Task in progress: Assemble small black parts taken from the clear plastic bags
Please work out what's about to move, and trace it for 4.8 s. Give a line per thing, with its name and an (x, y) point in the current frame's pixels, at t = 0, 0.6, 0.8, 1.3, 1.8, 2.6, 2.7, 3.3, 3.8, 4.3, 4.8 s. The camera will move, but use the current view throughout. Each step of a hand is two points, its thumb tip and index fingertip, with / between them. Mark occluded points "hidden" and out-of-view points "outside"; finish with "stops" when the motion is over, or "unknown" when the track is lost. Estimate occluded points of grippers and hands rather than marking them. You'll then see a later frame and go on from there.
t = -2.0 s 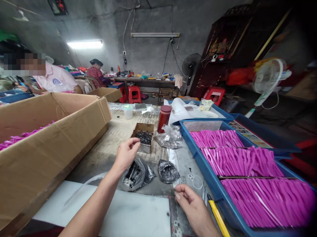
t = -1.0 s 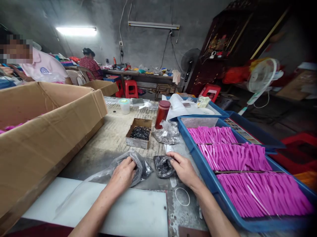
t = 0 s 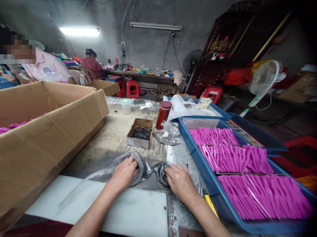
small black plastic part: hidden hidden hidden hidden hidden hidden hidden (139, 174) (151, 185) (157, 192) (158, 194)
small dark clip piece: hidden hidden hidden hidden hidden hidden hidden hidden (165, 186) (162, 193) (161, 193)
left hand: (136, 170)/(140, 167) (138, 169)/(141, 168) (138, 169)/(141, 169) (135, 170)/(137, 173) (133, 169)/(137, 173) (132, 170)/(137, 169) (132, 170)/(137, 169) (137, 176)/(141, 174) (152, 189)/(154, 181) (157, 197)/(159, 187) (157, 199)/(159, 189)
right hand: (169, 173)/(166, 176) (168, 173)/(168, 174) (168, 171)/(168, 174) (169, 172)/(166, 175) (167, 170)/(166, 174) (167, 170)/(165, 174) (167, 171)/(164, 173) (171, 172)/(167, 173) (167, 188)/(161, 185) (164, 197)/(162, 196) (164, 197)/(161, 195)

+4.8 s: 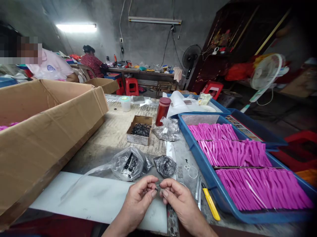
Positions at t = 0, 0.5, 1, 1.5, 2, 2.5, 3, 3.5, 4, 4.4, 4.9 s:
left hand: (156, 192)/(158, 182) (157, 194)/(158, 184) (157, 193)/(160, 184) (156, 194)/(160, 185) (154, 193)/(159, 183) (153, 193)/(158, 180) (153, 192)/(159, 179) (141, 152)/(141, 142) (136, 141)/(137, 139) (134, 166)/(138, 170) (137, 164)/(142, 166)
right hand: (162, 190)/(160, 189) (162, 187)/(163, 192) (162, 187)/(163, 192) (162, 187)/(163, 195) (160, 189)/(163, 195) (159, 190)/(162, 197) (157, 190)/(161, 198) (164, 186)/(161, 182) (169, 185)/(166, 182) (173, 183)/(170, 182) (173, 184)/(170, 182)

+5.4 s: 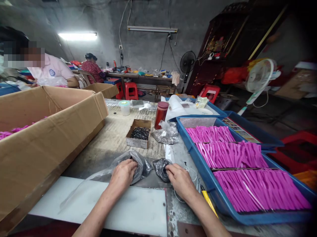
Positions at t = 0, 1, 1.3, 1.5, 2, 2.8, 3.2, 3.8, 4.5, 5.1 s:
small black plastic part: hidden hidden (136, 168) (141, 172) (148, 179) (159, 186) (158, 187) (159, 188) stops
small dark clip piece: hidden hidden hidden (166, 172) (166, 180) (161, 185) (160, 187) (163, 188) (163, 188) (162, 190)
left hand: (135, 166)/(139, 170) (133, 167)/(136, 168) (137, 169)/(136, 169) (142, 173)/(142, 168) (151, 179)/(149, 178) (161, 186)/(160, 187) (160, 188)/(158, 188) (161, 189)/(159, 191) stops
right hand: (169, 170)/(164, 171) (168, 170)/(164, 172) (170, 170)/(164, 168) (169, 174)/(162, 170) (166, 180)/(163, 179) (160, 187)/(160, 187) (160, 189)/(158, 186) (164, 187)/(166, 191) (165, 186)/(165, 194) (165, 189)/(165, 198)

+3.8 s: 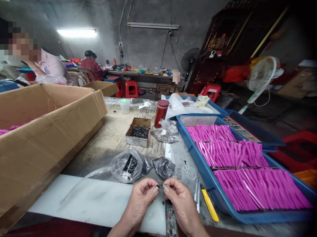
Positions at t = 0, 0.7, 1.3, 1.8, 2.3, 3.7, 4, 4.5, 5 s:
left hand: (160, 188)/(158, 189) (161, 189)/(158, 192) (161, 189)/(158, 191) (162, 192)/(161, 194) (161, 192)/(161, 193) (130, 168)/(134, 171) (132, 167)/(134, 171) (131, 168)/(133, 171) (136, 173)/(136, 174)
right hand: (163, 186)/(165, 190) (164, 185)/(164, 193) (164, 188)/(164, 196) (163, 188)/(165, 198) (161, 189)/(164, 198) (176, 174)/(174, 172) (174, 172)/(172, 171) (168, 169)/(163, 171) (166, 169)/(163, 173)

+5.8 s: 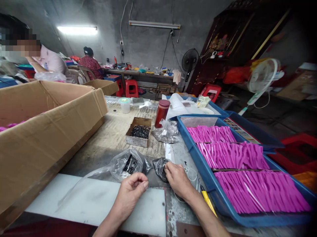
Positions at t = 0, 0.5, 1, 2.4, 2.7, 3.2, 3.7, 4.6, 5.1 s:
small black plastic part: (147, 182) (150, 181) (153, 182) (155, 186) (156, 186) (156, 189) (156, 189) (157, 194) (157, 193)
small dark clip piece: hidden hidden (163, 181) (158, 188) (158, 188) (158, 191) (158, 191) (159, 194) (159, 194)
left hand: (148, 182)/(147, 185) (153, 181)/(150, 182) (154, 182)/(152, 182) (157, 186)/(155, 189) (157, 187)/(155, 189) (157, 189)/(155, 192) (157, 190)/(155, 192) (159, 195)/(157, 199) (159, 194)/(158, 198)
right hand: (168, 169)/(165, 173) (169, 170)/(167, 173) (164, 182)/(162, 180) (158, 190)/(159, 188) (158, 191)/(159, 189) (157, 193)/(159, 191) (157, 193)/(159, 192) (159, 197)/(160, 192) (158, 196)/(159, 189)

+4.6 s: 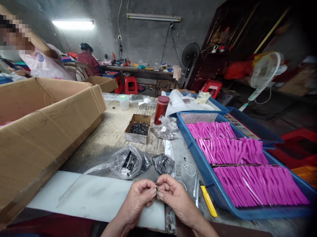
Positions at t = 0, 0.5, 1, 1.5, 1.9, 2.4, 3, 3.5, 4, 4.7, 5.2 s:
small black plastic part: (156, 189) (156, 188) (150, 173) hidden hidden hidden hidden hidden hidden hidden hidden
small dark clip piece: (158, 190) (157, 189) (151, 174) hidden hidden hidden hidden hidden hidden hidden hidden
small black plastic part: hidden hidden hidden hidden hidden hidden hidden (131, 164) (132, 163) (146, 174) (159, 182)
small dark clip piece: hidden hidden hidden hidden hidden hidden hidden hidden hidden (166, 166) (161, 176)
left hand: (158, 190)/(156, 194) (158, 189)/(156, 193) (151, 173)/(150, 175) unknown
right hand: (157, 192)/(159, 187) (157, 191)/(158, 185) (161, 186)/(160, 179) (165, 179)/(165, 176) (169, 173)/(169, 170) (170, 168)/(168, 168) (165, 167)/(162, 170) (167, 166)/(163, 170) (166, 165)/(163, 169) (167, 168)/(165, 163) (162, 175)/(163, 170)

